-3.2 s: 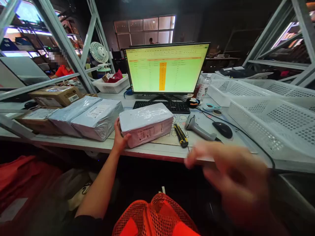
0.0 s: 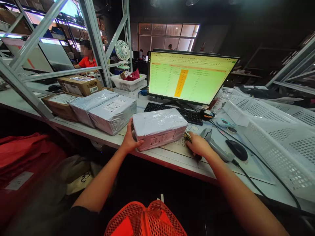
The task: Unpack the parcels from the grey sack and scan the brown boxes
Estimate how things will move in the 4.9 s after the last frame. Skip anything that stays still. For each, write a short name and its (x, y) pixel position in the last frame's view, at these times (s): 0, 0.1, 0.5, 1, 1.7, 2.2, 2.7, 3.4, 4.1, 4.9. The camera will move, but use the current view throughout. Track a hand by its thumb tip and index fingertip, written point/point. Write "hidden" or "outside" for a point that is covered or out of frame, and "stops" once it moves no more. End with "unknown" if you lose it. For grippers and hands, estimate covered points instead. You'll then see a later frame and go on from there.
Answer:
white plastic parcel bag: (159, 128) (161, 128) (163, 132) (162, 135) (159, 135) (157, 136) (160, 136) (158, 136) (158, 137) (161, 135)
yellow and black utility knife: (192, 146) (195, 142) (196, 138) (204, 140) (177, 127) (163, 127) (184, 123) (168, 127) (164, 126) (200, 129)
left hand: (144, 143)/(131, 117) (145, 146)/(132, 118) (133, 136)/(143, 130) (156, 124)/(154, 123) (154, 121)/(153, 122) (153, 121)/(153, 122) (152, 120)/(152, 121) (153, 121)/(153, 122) (152, 120)/(152, 121) (157, 122)/(155, 117)
right hand: (188, 140)/(188, 134) (191, 134)/(189, 129) (191, 129)/(188, 124) (193, 132)/(195, 127) (172, 128)/(173, 126) (160, 127)/(167, 127) (181, 121)/(187, 124) (164, 127)/(171, 127) (161, 126)/(168, 126) (198, 125)/(201, 128)

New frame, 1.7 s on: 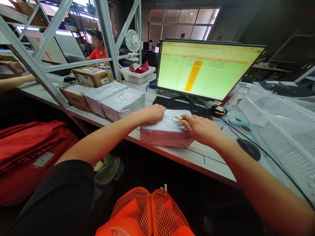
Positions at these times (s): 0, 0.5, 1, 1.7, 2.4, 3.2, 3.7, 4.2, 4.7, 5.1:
yellow and black utility knife: (187, 121) (173, 120) (195, 118) (177, 120) (173, 119) (210, 125) (207, 145) stops
right hand: (181, 122)/(182, 120) (169, 120)/(175, 121) (191, 116)/(197, 119) (173, 120)/(179, 121) (170, 120)/(177, 120) (209, 121)/(211, 124) (201, 128)/(199, 125) (169, 117)/(164, 118) (167, 116)/(166, 122) (178, 122)/(177, 125)

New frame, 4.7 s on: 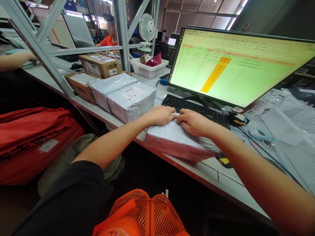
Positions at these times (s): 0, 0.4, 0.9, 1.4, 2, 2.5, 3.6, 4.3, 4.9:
white plastic parcel bag: (178, 139) (177, 140) (175, 140) (173, 141) (178, 150) (176, 143) (165, 157) (167, 158) (165, 160)
pair of brown cardboard boxes: hidden (188, 132) (188, 132) (188, 132) (191, 138) (181, 145) (172, 136) stops
left hand: (177, 115)/(174, 115) (177, 115)/(174, 115) (178, 115)/(174, 115) (177, 115)/(174, 114) (187, 147)/(185, 145) (189, 147)/(190, 145) (160, 170)/(162, 171) (161, 163)/(157, 162) (156, 169)/(154, 172)
right hand: (181, 122)/(179, 128) (195, 131)/(194, 136) (191, 138)/(203, 147) (235, 151)/(244, 166) (221, 138)/(214, 129) (182, 133)/(175, 121) (179, 128)/(174, 121) stops

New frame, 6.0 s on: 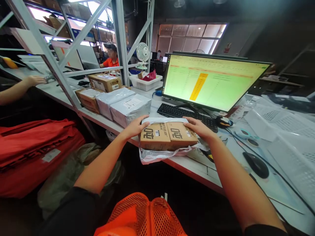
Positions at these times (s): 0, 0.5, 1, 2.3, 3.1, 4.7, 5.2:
white plastic parcel bag: (165, 153) (165, 153) (163, 149) (162, 148) (161, 146) (180, 157) (175, 156)
left hand: (149, 123)/(149, 117) (156, 126)/(153, 120) (150, 115)/(149, 115) (143, 116)/(145, 118) (148, 123)/(149, 125) (179, 149)/(182, 134) (179, 149)/(183, 133)
right hand: (183, 123)/(182, 120) (181, 121)/(181, 120) (177, 118)/(176, 119) (178, 116)/(179, 120) (176, 118)/(179, 121) (185, 120)/(186, 123) unknown

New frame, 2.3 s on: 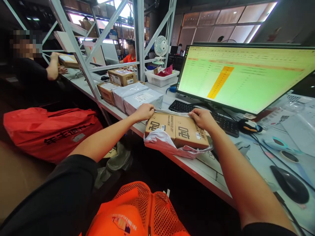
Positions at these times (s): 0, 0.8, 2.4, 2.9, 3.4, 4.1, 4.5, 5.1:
white plastic parcel bag: (168, 144) (168, 142) (186, 156) (180, 153) (175, 151) (166, 154) (166, 154) (184, 156)
pair of brown cardboard boxes: (177, 130) (177, 130) (180, 132) (180, 132) (175, 132) (169, 131) (168, 129) (182, 131)
left hand: (153, 110)/(155, 112) (157, 118)/(158, 120) (186, 147)/(191, 132) (185, 147)/(192, 132) (166, 164)/(175, 156) (151, 142)/(156, 140) (153, 142)/(156, 139) (165, 135)/(164, 135)
right hand: (190, 113)/(191, 118) (186, 115)/(190, 119) (197, 118)/(198, 122) unknown

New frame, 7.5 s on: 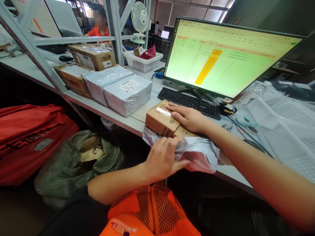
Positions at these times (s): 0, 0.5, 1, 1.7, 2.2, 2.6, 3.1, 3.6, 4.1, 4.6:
white plastic parcel bag: (190, 151) (146, 166) (181, 174) (189, 199) hidden hidden hidden hidden hidden hidden
pair of brown cardboard boxes: (177, 125) (179, 130) (179, 130) (183, 129) (183, 129) (183, 129) (183, 129) (183, 129) (186, 130) (180, 123)
left hand: (191, 159)/(181, 140) (152, 191)/(152, 192) (174, 143)/(176, 155) (188, 169)/(189, 184) (181, 178)/(179, 176) (180, 168)/(176, 171) (167, 164)/(167, 167) (167, 175)/(167, 176) (153, 116)/(155, 117) (157, 96)/(159, 102)
right hand: (172, 113)/(164, 107) (172, 110)/(165, 105) (171, 114)/(166, 107) (186, 220)/(180, 195) outside (164, 190)/(163, 190) (141, 185)/(142, 184) (184, 193)/(179, 191) (224, 159)/(208, 147) (209, 133)/(214, 124)

